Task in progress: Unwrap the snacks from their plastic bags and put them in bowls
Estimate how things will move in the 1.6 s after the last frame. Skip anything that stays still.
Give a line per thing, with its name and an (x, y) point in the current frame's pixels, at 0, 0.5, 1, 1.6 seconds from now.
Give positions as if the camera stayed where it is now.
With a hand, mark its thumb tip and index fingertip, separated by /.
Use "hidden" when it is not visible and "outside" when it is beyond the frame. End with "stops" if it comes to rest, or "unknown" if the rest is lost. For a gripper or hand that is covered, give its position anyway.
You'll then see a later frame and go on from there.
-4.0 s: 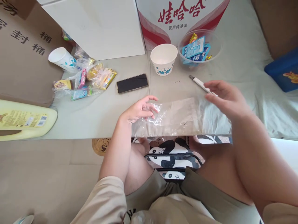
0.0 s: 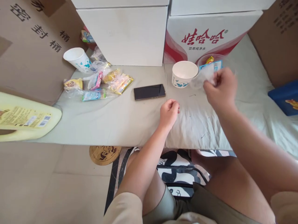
bagged yellow and orange snack packet: (121, 83) (121, 83) (123, 88) (176, 84)
left hand: (177, 103)/(178, 107) (169, 104)/(170, 109) (172, 108)/(171, 114) (180, 108)/(179, 109)

